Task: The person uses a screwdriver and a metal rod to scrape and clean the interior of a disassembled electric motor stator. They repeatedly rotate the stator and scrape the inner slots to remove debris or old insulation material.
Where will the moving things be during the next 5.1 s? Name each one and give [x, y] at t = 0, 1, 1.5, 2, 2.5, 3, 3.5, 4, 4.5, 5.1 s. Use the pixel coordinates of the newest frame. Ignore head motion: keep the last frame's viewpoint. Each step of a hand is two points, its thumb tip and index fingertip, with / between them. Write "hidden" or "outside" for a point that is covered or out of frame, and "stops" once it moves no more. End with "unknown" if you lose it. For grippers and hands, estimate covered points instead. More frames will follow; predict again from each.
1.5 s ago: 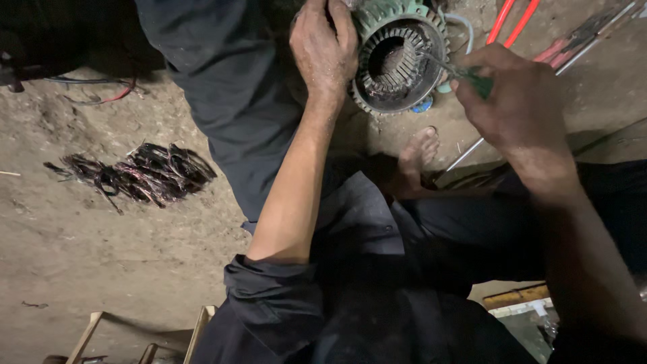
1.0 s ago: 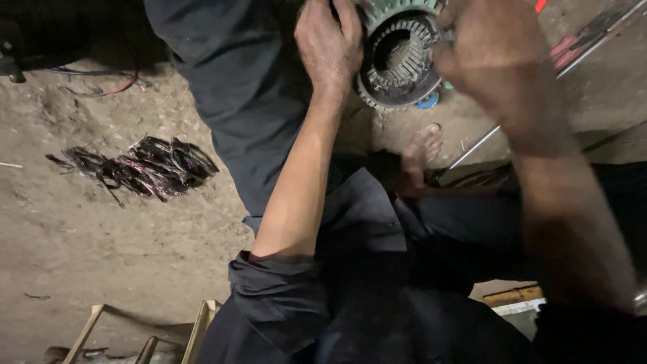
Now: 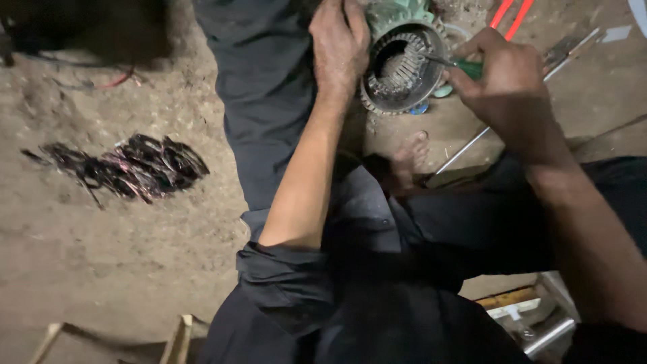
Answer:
green-handled screwdriver: [455, 65] [442, 48] [439, 53] [465, 66] [447, 50] [446, 46] [459, 72] [443, 61] [441, 56] [456, 59]
left hand: outside/[353, 0] outside outside outside outside outside outside outside outside outside/[347, 2]
right hand: [443, 71]/[461, 51] [433, 59]/[451, 53] [434, 65]/[453, 61] [470, 79]/[490, 68] [441, 52]/[456, 43] [437, 49]/[458, 35] [452, 79]/[471, 68] [439, 70]/[453, 59] [433, 57]/[452, 35] [450, 67]/[468, 59]

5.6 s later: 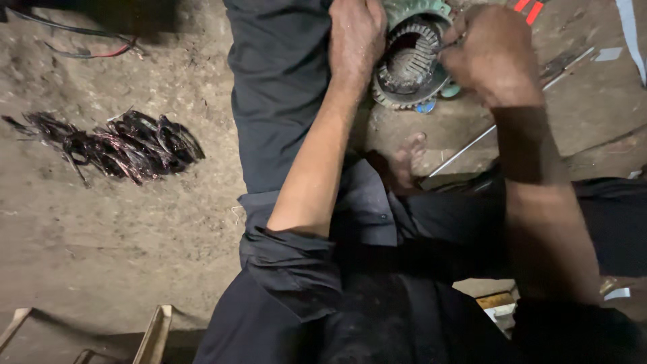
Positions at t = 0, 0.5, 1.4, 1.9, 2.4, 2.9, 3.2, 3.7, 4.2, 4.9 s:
green finned motor stator: [412, 56] [415, 59] [420, 64] [431, 62] [434, 63] [427, 56] [421, 55] [435, 56] [428, 51] [426, 54]
green-handled screwdriver: [451, 43] [474, 64] [487, 98] [497, 98] [511, 87] [573, 64] [584, 48] [604, 20] stops
long metal rod: [489, 130] [489, 130] [489, 130] [489, 130] [489, 130] [489, 130] [503, 129] [558, 157] [609, 157] [625, 123]
left hand: [370, 8]/[368, 8] outside outside/[374, 2] outside outside outside outside outside outside outside
right hand: [449, 64]/[456, 54] [475, 74]/[481, 56] [476, 97]/[485, 90] [485, 110]/[492, 99] [485, 105]/[494, 88] [561, 93]/[576, 81] [496, 115]/[510, 116] [576, 137]/[569, 140] outside/[637, 191] outside/[630, 178]

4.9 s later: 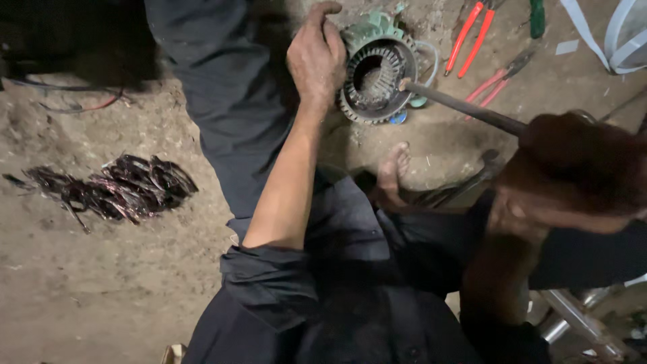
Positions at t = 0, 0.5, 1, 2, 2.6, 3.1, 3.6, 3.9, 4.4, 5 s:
long metal rod: [526, 130] [520, 105] [513, 82] [538, 104] [538, 111] [521, 67] [518, 63] [501, 73] [523, 83] [510, 77]
left hand: [327, 19]/[334, 4] [325, 17]/[329, 3] [325, 16]/[332, 0] [387, 67]/[364, 7] [385, 62]/[360, 9] [368, 48]/[366, 15] [362, 40]/[358, 9] [358, 36]/[354, 8] [350, 31]/[350, 4] [351, 29]/outside
right hand: [614, 170]/[586, 164] [614, 153]/[576, 149] outside/[598, 97] [557, 170]/[582, 128] outside/[594, 170] [617, 125]/[567, 129] [614, 127]/[563, 132] [610, 116]/[560, 122] [615, 105]/[560, 113] [602, 116]/[548, 122]

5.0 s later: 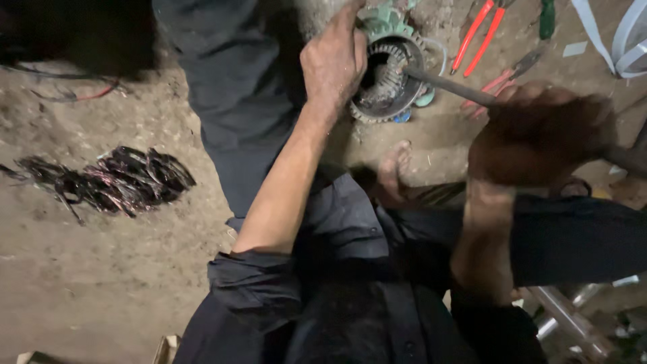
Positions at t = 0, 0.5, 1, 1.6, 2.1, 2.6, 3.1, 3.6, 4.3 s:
long metal rod: [516, 111] [525, 117] [511, 104] [560, 116] [482, 122] [518, 89] [538, 106] [595, 151] [482, 143]
left hand: [357, 28]/outside [357, 28]/outside [356, 27]/outside [299, 9]/outside [302, 15]/outside [304, 11]/[317, 1] [303, 12]/outside [305, 13]/[319, 1] [330, 1]/outside
right hand: [603, 148]/[548, 147] [613, 174]/[552, 168] [605, 156]/[545, 155] [616, 195]/[560, 187] [613, 178]/[555, 174] [609, 174]/[552, 169] [615, 157]/[557, 158] [613, 163]/[571, 163] [524, 72]/[546, 62]

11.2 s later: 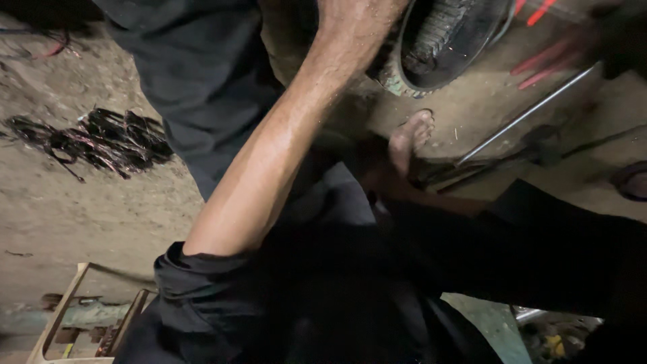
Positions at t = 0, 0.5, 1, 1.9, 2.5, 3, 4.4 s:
green finned motor stator: hidden [451, 44] [458, 20] outside outside outside outside
green-handled screwdriver: hidden [551, 13] outside outside outside outside outside
long metal rod: [531, 111] [531, 111] [531, 111] [531, 111] [531, 111] [531, 111] [628, 224]
right hand: [510, 30]/[522, 19] [509, 6]/outside [513, 16]/[541, 19] [490, 19]/[528, 11] [481, 21]/[526, 8] outside outside

